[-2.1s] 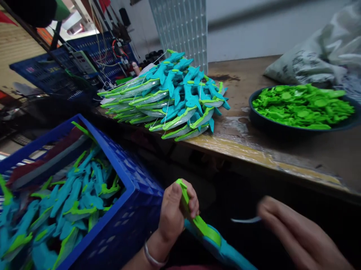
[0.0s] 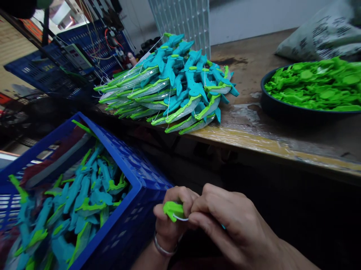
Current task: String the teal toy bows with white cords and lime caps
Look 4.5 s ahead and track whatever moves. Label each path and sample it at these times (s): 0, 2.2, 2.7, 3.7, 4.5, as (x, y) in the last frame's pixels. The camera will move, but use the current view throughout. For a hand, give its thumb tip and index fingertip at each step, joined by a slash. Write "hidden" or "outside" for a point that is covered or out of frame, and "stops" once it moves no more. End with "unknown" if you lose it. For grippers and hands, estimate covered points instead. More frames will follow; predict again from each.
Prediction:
teal toy bow with lime tips: (176, 211) (215, 254) (217, 257) (230, 263) (243, 268)
white cord: (183, 219) (209, 199) outside outside outside
left hand: (151, 209)/(185, 217) (189, 195)/(195, 176) (196, 192)/(200, 199) (203, 190)/(203, 195) (203, 188)/(204, 197)
right hand: (196, 214)/(196, 228) (215, 187)/(206, 194) (203, 198)/(204, 208) (211, 196)/(206, 204) (210, 192)/(207, 198)

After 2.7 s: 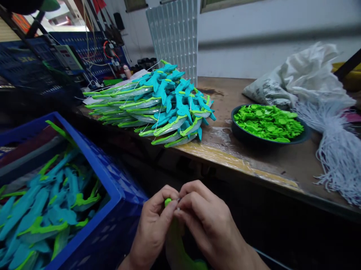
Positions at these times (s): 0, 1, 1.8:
teal toy bow with lime tips: (189, 261) (199, 263) (210, 269)
white cord: (270, 259) (274, 266) (276, 262)
right hand: (182, 204)/(182, 213) (188, 204)/(184, 211) (188, 201)/(185, 206)

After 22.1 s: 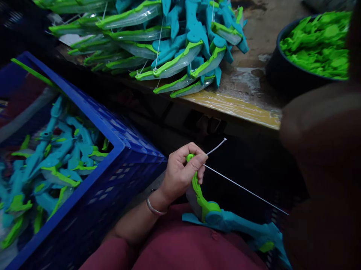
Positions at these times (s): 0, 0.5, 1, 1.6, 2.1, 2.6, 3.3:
teal toy bow with lime tips: (262, 234) (262, 231) (262, 228) (256, 231) (252, 227) (297, 239) (263, 232)
white cord: (245, 189) (248, 189) (251, 188) (309, 217) (301, 212) (308, 212) (317, 215)

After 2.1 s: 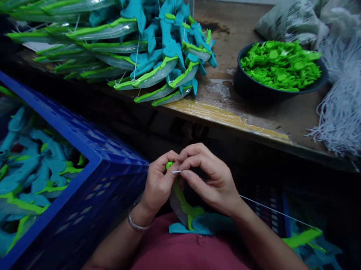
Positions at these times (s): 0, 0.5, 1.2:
teal toy bow with lime tips: (227, 225) (260, 229) (235, 228)
white cord: (259, 204) (266, 203) (270, 205)
right hand: (183, 172)/(180, 174) (191, 166)/(190, 172) (194, 168)/(187, 172)

